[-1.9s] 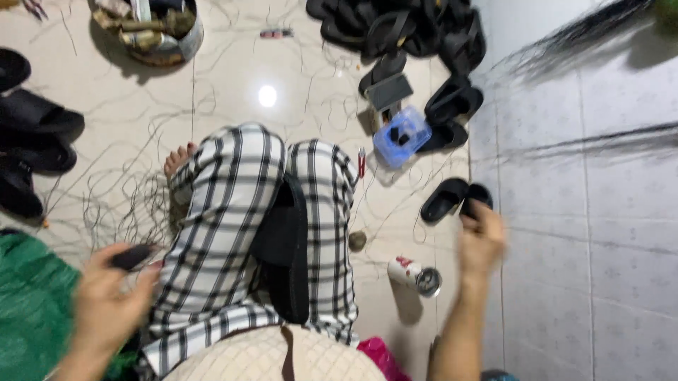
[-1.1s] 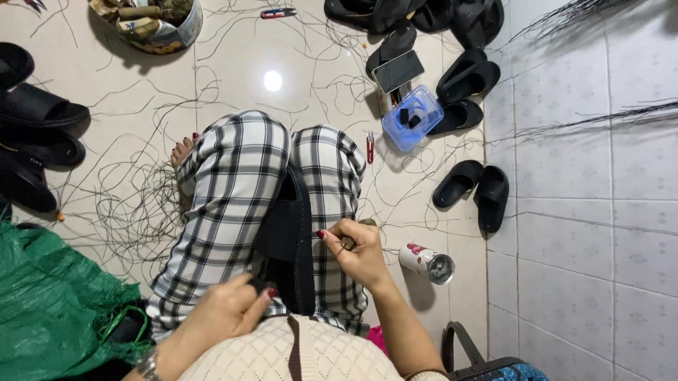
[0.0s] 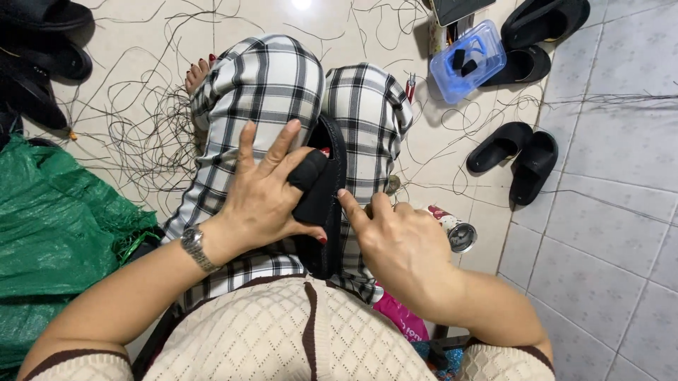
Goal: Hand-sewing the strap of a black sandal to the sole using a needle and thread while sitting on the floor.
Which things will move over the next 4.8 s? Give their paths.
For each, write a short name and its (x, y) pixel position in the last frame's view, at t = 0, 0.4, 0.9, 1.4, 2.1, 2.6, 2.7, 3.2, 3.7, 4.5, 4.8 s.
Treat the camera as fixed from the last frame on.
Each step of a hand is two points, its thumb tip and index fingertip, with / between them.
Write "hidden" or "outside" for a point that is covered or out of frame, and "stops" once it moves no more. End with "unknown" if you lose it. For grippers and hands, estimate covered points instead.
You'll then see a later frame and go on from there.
wooden-handled sewing awl: (369, 210) (357, 200) (357, 199) (358, 198) (418, 231) (380, 238) (359, 227) (599, 222) (394, 216) (375, 208) (374, 207)
black sewing thread: hidden hidden hidden hidden (380, 214) (256, 222) (259, 221) (541, 200) (361, 218) hidden hidden
left hand: (329, 233)/(318, 167) (325, 227)/(309, 172) (284, 255)/(292, 238) (286, 221)/(290, 219) (218, 223)/(207, 204) (231, 226)/(225, 209) (232, 229)/(225, 210) (176, 222)/(178, 228) (276, 233)/(262, 229) (266, 211)/(238, 158) (319, 235)/(316, 155)
right hand: (383, 221)/(346, 185) (348, 209)/(336, 192) (319, 229)/(318, 206) (350, 201)/(341, 190) (386, 228)/(392, 207) (373, 223)/(360, 208) (364, 202)/(354, 203) (580, 208)/(600, 192) (370, 218)/(368, 222) (371, 215)/(346, 191) (378, 220)/(347, 188)

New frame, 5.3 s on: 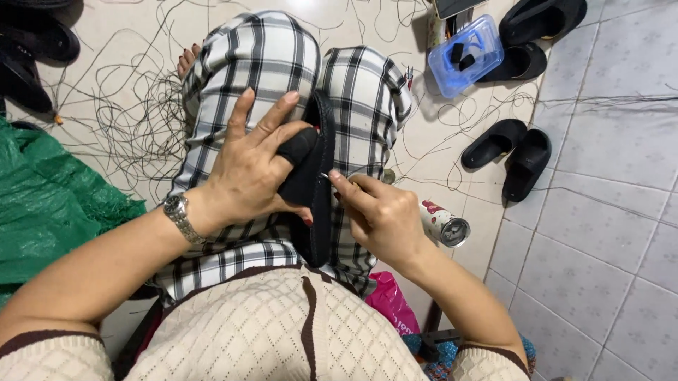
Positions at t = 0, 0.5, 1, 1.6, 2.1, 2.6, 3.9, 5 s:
wooden-handled sewing awl: (356, 186) (359, 195) (350, 193) (371, 206) (369, 216) (419, 195) (366, 195) (348, 181)
black sewing thread: hidden hidden (291, 230) (293, 220) (336, 212) hidden hidden hidden
left hand: (325, 212)/(309, 142) (291, 204)/(268, 180) (279, 236)/(282, 224) (284, 228)/(280, 215) (232, 206)/(227, 184) (190, 195)/(177, 188) (237, 245)/(229, 257) (318, 211)/(302, 156)
right hand: (354, 198)/(333, 174) (347, 202)/(346, 175) (311, 219)/(306, 203) (380, 220)/(355, 204) (342, 218)/(345, 206) (420, 169)/(405, 161) (351, 198)/(342, 179) (341, 190)/(328, 166)

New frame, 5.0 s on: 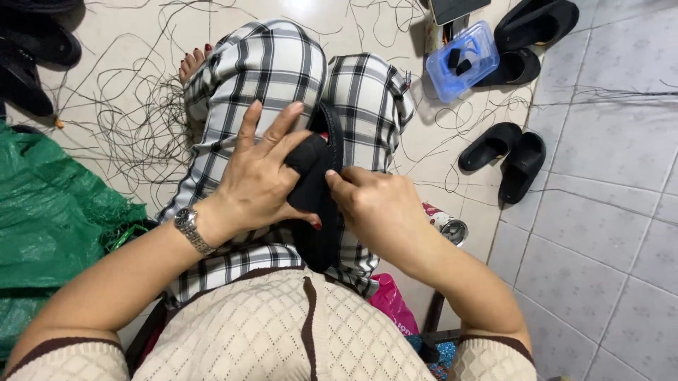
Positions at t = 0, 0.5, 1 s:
wooden-handled sewing awl: (355, 186) (371, 215) (348, 198)
black slide sandal: (317, 188) (312, 189) (305, 196)
left hand: (323, 215)/(308, 161) (280, 267)/(288, 253) (293, 220)/(294, 211)
right hand: (347, 195)/(336, 171) (297, 266)/(289, 250) (344, 194)/(348, 194)

